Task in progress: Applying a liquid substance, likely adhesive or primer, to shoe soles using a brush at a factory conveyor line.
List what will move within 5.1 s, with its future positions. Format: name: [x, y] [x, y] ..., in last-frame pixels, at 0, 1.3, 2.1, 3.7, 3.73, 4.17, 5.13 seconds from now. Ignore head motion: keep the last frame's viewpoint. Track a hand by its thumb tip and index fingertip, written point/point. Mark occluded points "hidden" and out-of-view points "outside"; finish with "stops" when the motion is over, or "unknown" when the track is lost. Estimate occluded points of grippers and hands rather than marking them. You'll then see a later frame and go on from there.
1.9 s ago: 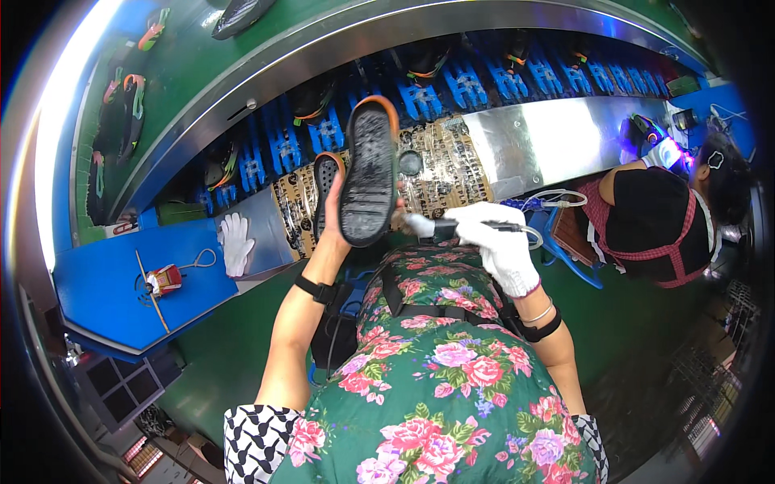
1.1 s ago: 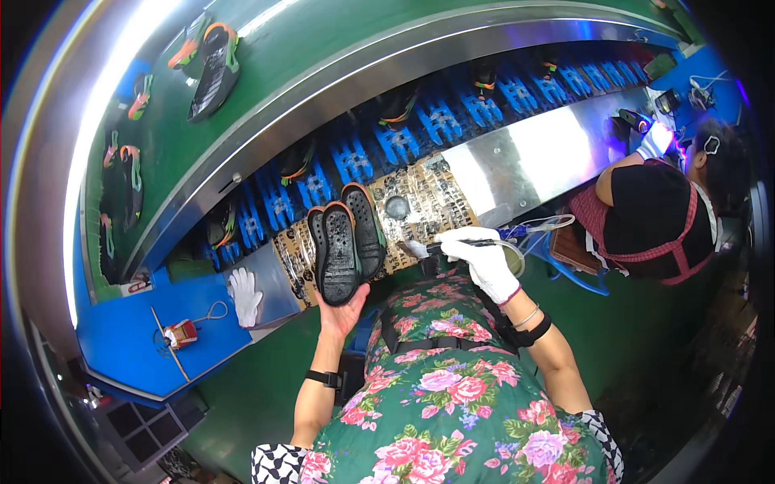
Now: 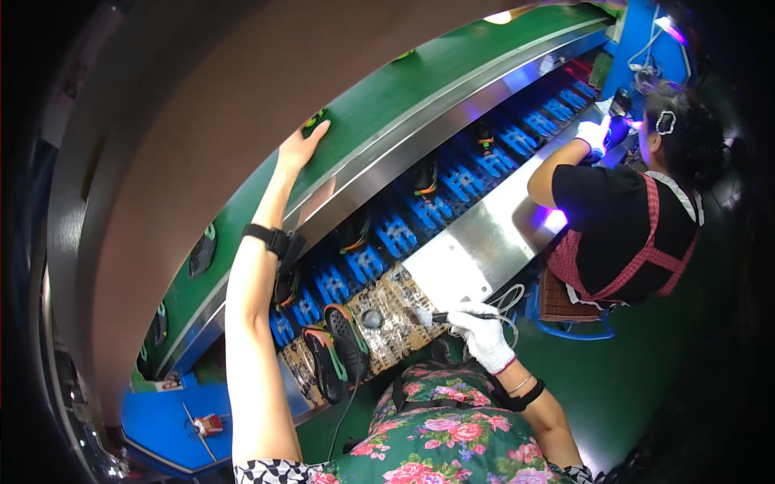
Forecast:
black sole with orange rim: hidden [361, 302] [354, 331] [339, 323] [339, 323] [330, 326] [330, 314]
glue brush with feed tube: [451, 317] [392, 316] [338, 300] [358, 360] [359, 357] [360, 357] [391, 359]
left hand: [327, 124]/[302, 101] [367, 334]/[375, 288] [319, 332]/[362, 305] [304, 335]/[365, 319] [303, 333]/[363, 319] [294, 331]/[361, 329] [288, 328]/[349, 302]
right hand: [454, 317]/[453, 312] [413, 323]/[401, 319] [357, 341]/[337, 321] [364, 371]/[353, 361] [366, 368]/[354, 358] [370, 374]/[359, 367] [395, 366]/[392, 361]

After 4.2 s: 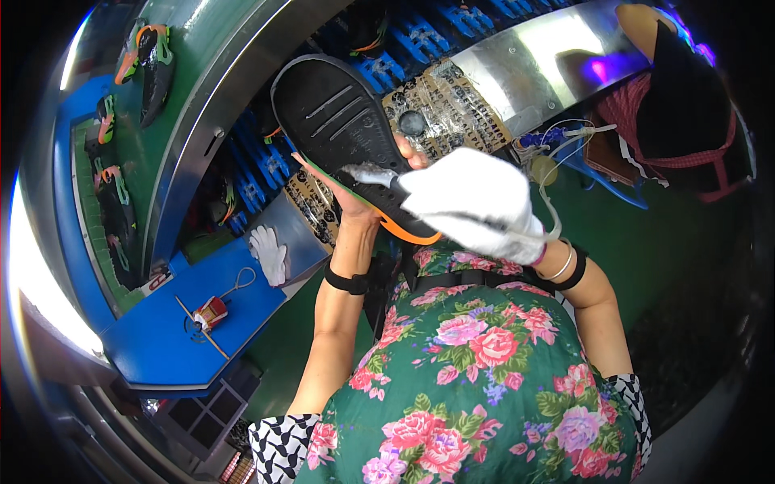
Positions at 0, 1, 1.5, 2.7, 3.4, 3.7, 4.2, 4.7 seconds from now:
black sole with orange rim: [348, 145] [346, 126] [345, 115] [340, 101] [348, 95] [343, 95] [343, 95] [347, 89]
glue brush with feed tube: [409, 186] [461, 188] [465, 190] [467, 197] [459, 208] [469, 203] [476, 197] [478, 205]
left hand: [291, 164]/[397, 145] [280, 161]/[379, 102] [277, 157]/[391, 110] [293, 133]/[397, 109] [267, 133]/[402, 99] [258, 144]/[380, 64] [273, 129]/[406, 104] [320, 113]/[414, 111]
right hand: [425, 216]/[412, 204] [467, 201]/[465, 192] [476, 201]/[472, 189] [474, 209]/[470, 195] [474, 233]/[472, 219] [479, 232]/[476, 213] [488, 222]/[483, 204] [485, 234]/[482, 216]

